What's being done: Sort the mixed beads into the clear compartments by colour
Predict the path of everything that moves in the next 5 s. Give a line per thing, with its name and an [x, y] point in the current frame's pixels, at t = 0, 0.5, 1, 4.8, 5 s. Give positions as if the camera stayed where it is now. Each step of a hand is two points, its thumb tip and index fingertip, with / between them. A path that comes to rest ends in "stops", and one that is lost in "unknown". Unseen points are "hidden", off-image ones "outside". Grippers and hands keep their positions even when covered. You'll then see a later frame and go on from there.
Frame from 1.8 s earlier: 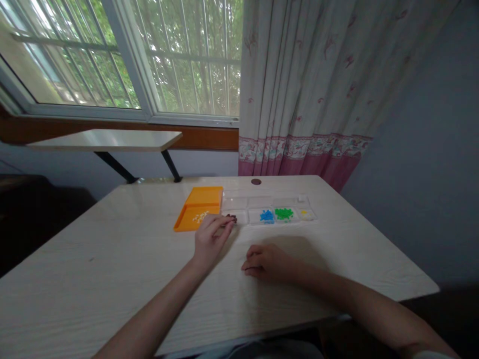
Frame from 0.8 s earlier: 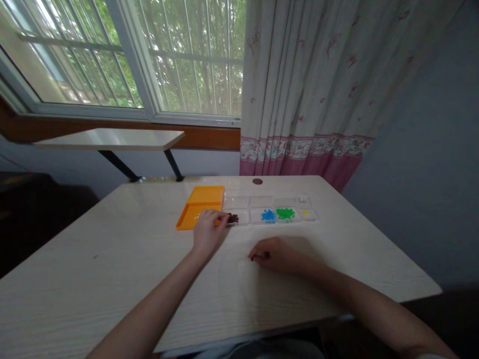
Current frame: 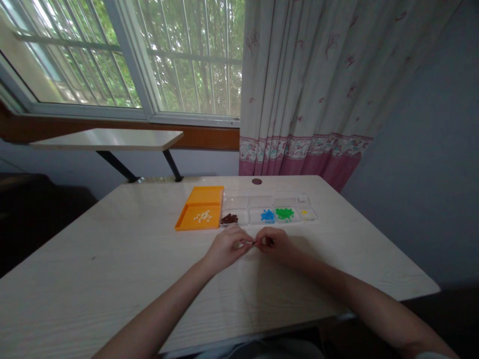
orange plastic case with yellow picture lid: [201, 207] [201, 207] [201, 207] [189, 256] [196, 269]
small brown bead: [254, 243] [245, 231] hidden hidden hidden
left hand: [251, 244]/[254, 243] [243, 234]/[244, 233] [232, 223]/[233, 220] [170, 278]/[181, 239] unknown
right hand: [261, 245]/[258, 246] [260, 244]/[257, 244] [261, 249]/[257, 251] [208, 281]/[205, 263] [217, 296]/[213, 273]

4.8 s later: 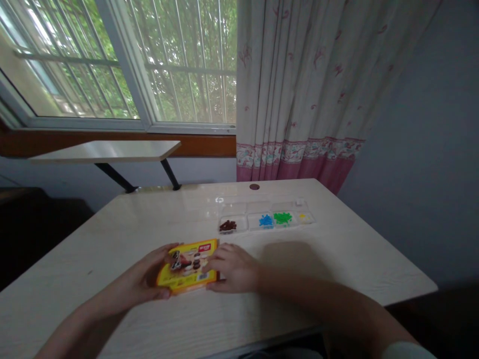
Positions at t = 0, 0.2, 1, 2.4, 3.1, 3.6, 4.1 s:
orange plastic case with yellow picture lid: [189, 266] [195, 279] [298, 201] hidden [311, 187] stops
clear box of brown beads: [233, 218] [233, 218] [233, 219] [233, 220] [230, 224] [226, 231] [221, 230]
right hand: [208, 291]/[205, 272] [218, 306]/[213, 283] [315, 208]/[317, 197] unknown

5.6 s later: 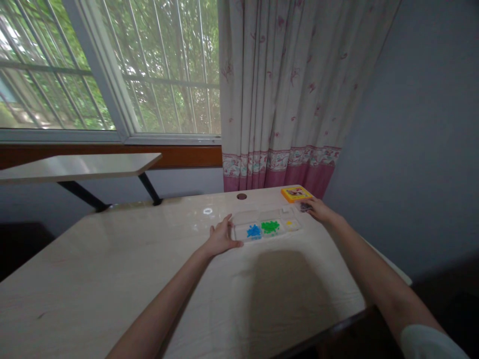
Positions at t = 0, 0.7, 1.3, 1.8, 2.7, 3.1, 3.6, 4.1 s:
clear box of blue beads: [248, 227] [234, 247] [232, 254] [231, 254] [320, 220] [315, 215] stops
clear box of green beads: [271, 223] [271, 223] [271, 223] [271, 223] [271, 223] [270, 224] [260, 232] [238, 250]
left hand: [242, 243]/[232, 215] [227, 265]/[219, 234] [227, 269]/[224, 236] [227, 269]/[225, 240] [242, 256]/[238, 231] [267, 243]/[252, 211] [254, 248]/[248, 222] [233, 268]/[227, 241]
right hand: [308, 211]/[300, 202] [248, 221]/[240, 214] [242, 260]/[241, 260] [240, 266]/[236, 251] [324, 227]/[315, 216] [319, 222]/[312, 212] [294, 214]/[288, 203] [250, 249]/[249, 248]

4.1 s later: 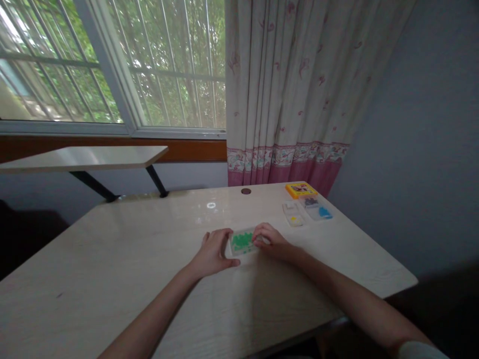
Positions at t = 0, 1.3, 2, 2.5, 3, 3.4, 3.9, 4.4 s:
clear box of green beads: [244, 241] [331, 233] [330, 228] stops
small clear box of yellow beads: [293, 214] [293, 214] [292, 214] [271, 220] [242, 239] [244, 246] [246, 248] [340, 252]
left hand: [237, 261]/[232, 234] [240, 263]/[239, 243] [240, 263]/[238, 243] [243, 265]/[239, 236] [242, 258]/[229, 225] [237, 260]/[236, 241] [239, 259]/[238, 240] [239, 263]/[237, 247]
right hand: [254, 242]/[253, 242] [345, 240]/[332, 230] [302, 221]/[303, 204] [269, 234]/[277, 206] [245, 245]/[250, 220] [252, 237]/[252, 238] [253, 256]/[251, 249] [350, 257]/[345, 253]

